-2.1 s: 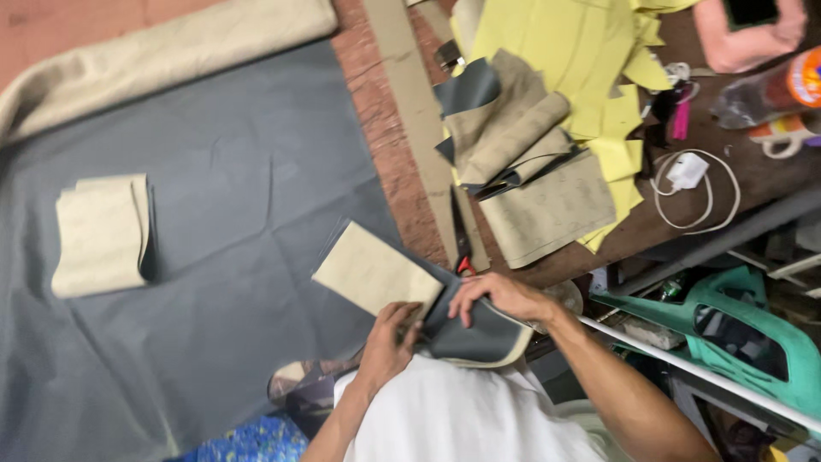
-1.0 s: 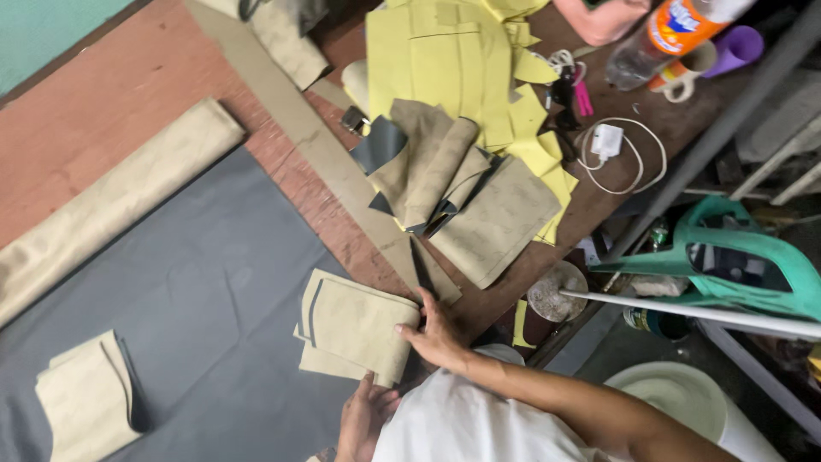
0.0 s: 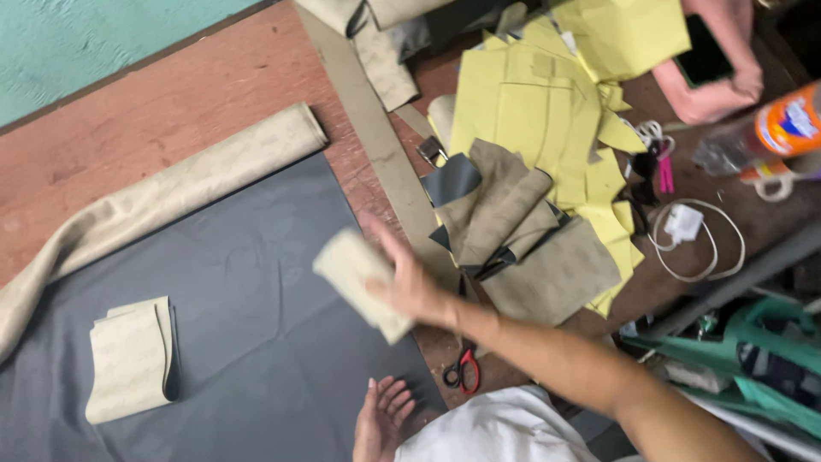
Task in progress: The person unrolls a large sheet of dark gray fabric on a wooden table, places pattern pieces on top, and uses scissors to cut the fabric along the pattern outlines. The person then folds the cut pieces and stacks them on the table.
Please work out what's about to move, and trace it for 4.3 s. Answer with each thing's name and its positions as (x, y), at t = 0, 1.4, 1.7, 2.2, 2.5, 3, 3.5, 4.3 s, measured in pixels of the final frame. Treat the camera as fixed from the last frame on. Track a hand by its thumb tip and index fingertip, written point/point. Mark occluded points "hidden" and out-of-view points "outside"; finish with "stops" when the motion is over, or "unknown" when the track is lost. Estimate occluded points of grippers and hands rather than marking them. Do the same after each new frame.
folded bundle of beige and gray fabric pieces: (364, 282) (405, 97) stops
stack of long gray fabric strips: (554, 272) (576, 249) (576, 267) (424, 345) (322, 318) (288, 370) (276, 381) (316, 365)
left hand: (370, 383)/(391, 380) (554, 299)/(543, 291) (568, 296)/(560, 290) (401, 378)/(397, 354) (269, 366)/(238, 344) (316, 390)/(299, 364) (268, 408)/(278, 400) outside/(211, 455)
right hand: (365, 281)/(364, 212) (560, 313)/(548, 312) (580, 297)/(560, 296) (452, 287)/(445, 271) (390, 303)/(390, 266) (325, 380)/(315, 372) (326, 357)/(324, 357) (454, 295)/(453, 285)

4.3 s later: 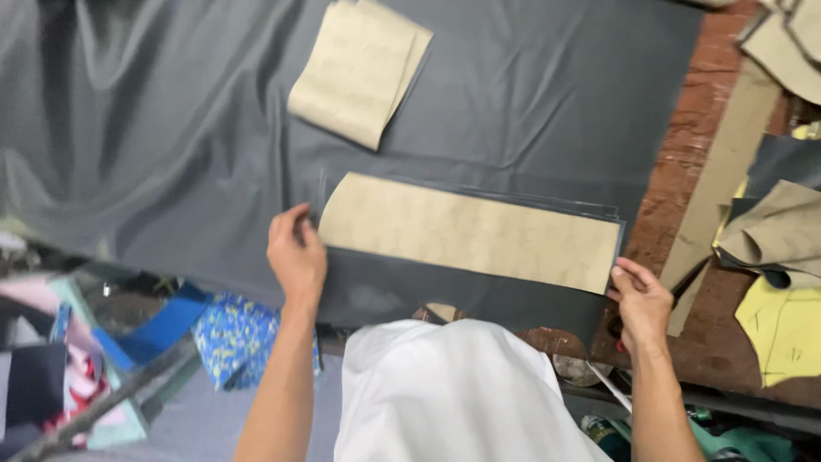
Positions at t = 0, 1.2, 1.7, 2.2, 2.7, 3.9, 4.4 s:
stack of long gray fabric strips: (470, 225) (445, 230) stops
long beige-backed fabric strip: (470, 234) (456, 280) (436, 325) (436, 324) stops
long beige-backed fabric strip: hidden (447, 231) (447, 231) (447, 231) (454, 233) (447, 232) (704, 265)
left hand: (308, 226)/(307, 211) (338, 329)/(344, 330) (291, 338)/(300, 325) (304, 332)/(324, 314) (313, 332)/(340, 309) stops
right hand: (615, 273)/(616, 263) (527, 271)/(524, 231) (578, 328)/(563, 315) (593, 296)/(602, 275) (585, 264)/(606, 255) (594, 256)/(604, 256) (776, 287)/(805, 289)

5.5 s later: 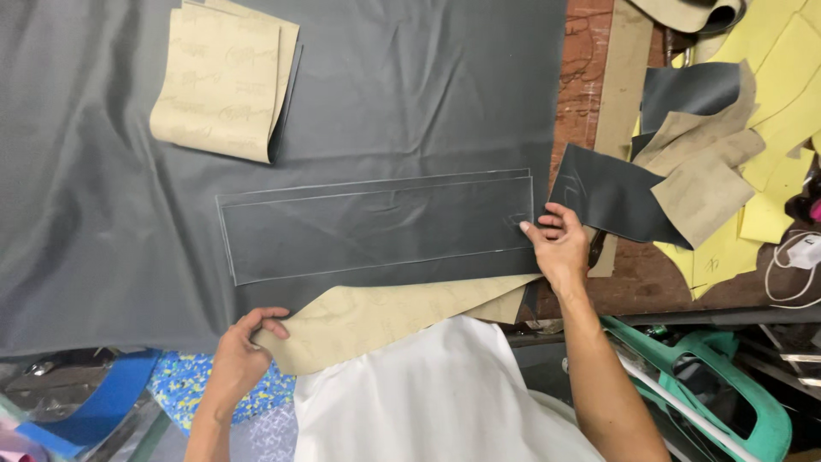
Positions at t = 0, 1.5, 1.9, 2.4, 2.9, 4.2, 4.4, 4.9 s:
stack of long gray fabric strips: (378, 227) (369, 215) (369, 215) (375, 202) (372, 205) (251, 208) (252, 182) (252, 182)
long beige-backed fabric strip: (391, 318) (385, 302) (390, 241) (387, 224) (378, 225) (265, 226) (273, 201) (273, 201)
left hand: (259, 360)/(284, 316) (275, 339)/(285, 311) (258, 275)/(257, 269) (244, 242)/(235, 235) (242, 234)/(211, 224) (243, 254)/(218, 227) (352, 252)/(341, 221) (462, 261)/(458, 234)
right hand: (525, 227)/(546, 207) (514, 300)/(509, 273) (529, 225)/(535, 218) (525, 210)/(533, 204) (507, 208)/(524, 195) (612, 217)/(634, 196) (617, 219)/(641, 196) (641, 215)/(652, 198)

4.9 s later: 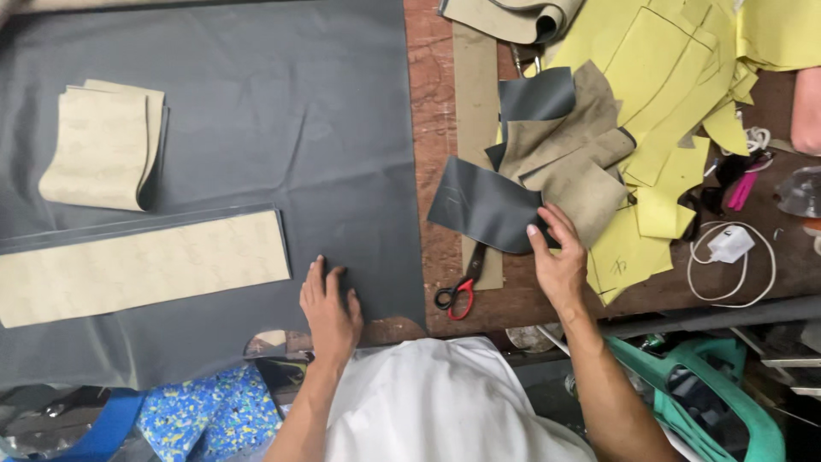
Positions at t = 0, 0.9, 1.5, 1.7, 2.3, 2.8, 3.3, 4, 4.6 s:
long beige-backed fabric strip: (529, 208) (514, 96) (376, 168) (385, 163) (388, 173) (391, 178) (391, 181) (393, 175) (390, 169)
left hand: (351, 295)/(340, 269) (364, 202)/(392, 202) (348, 156)/(343, 148) (351, 151)/(346, 147) (354, 143)/(351, 143) (354, 147)/(347, 149) (353, 149)/(347, 150) (354, 145)/(348, 150) (354, 142)/(348, 146)
right hand: (534, 231)/(544, 212) (542, 345)/(550, 338) (424, 300)/(421, 294) (424, 297)/(425, 292) (423, 298)/(426, 296) stops

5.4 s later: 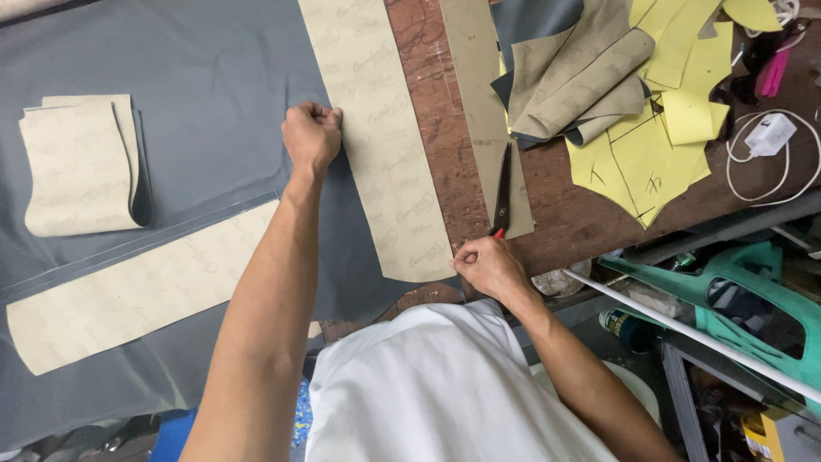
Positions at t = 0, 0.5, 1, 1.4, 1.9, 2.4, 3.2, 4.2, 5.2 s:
long beige-backed fabric strip: (381, 135) (379, 137) (377, 136) (362, 118) (363, 152) stops
metal padlock: outside outside outside outside outside outside (380, 141) (375, 179) (375, 179)
bunch of beige and gray fabric scraps: (573, 73) (573, 73) (573, 73) (573, 73) (573, 73) (573, 73) (573, 73) (588, 58) (575, 66)
left hand: (336, 112)/(331, 121) (335, 114)/(330, 120) (346, 136)/(332, 111) (416, 241)/(415, 203) (419, 244)/(415, 210) (377, 236)/(366, 213) (364, 226)/(330, 196) (374, 227)/(342, 196) (374, 226)/(346, 195)
right hand: (454, 263)/(459, 258) (454, 262)/(458, 258) (450, 263)/(455, 260) (448, 258)/(453, 257) (482, 46)/(483, 39) outside (379, 156)/(366, 121) (548, 96)/(554, 51) (574, 84)/(597, 49)

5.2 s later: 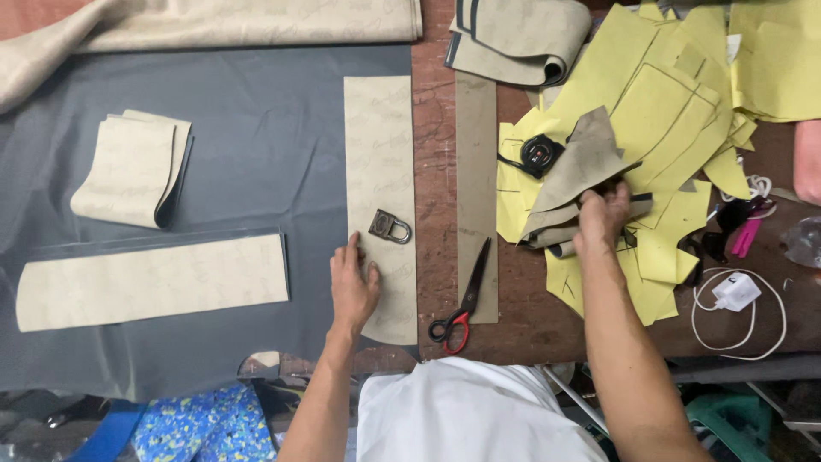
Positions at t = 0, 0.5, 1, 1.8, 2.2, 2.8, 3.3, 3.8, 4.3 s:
bunch of beige and gray fabric scraps: (584, 180) (548, 187) (573, 194) stops
yellow paper pattern piece: (622, 285) (622, 285) (622, 285) (622, 285) (636, 302) (642, 272) (628, 305) stops
left hand: (371, 267)/(355, 233) (376, 336)/(370, 300) (340, 322)/(307, 298) (342, 311)/(312, 289) (344, 317)/(311, 291) (343, 318)/(310, 294) (346, 319)/(314, 293) (343, 316)/(311, 290) (341, 313)/(310, 288)
right hand: (583, 194)/(610, 170) (587, 195)/(608, 172) (597, 234)/(604, 211) (559, 272)/(610, 239) (593, 290)/(623, 256) (620, 265)/(626, 263) (527, 299)/(543, 274) (539, 256)/(555, 247) (517, 260)/(549, 249)

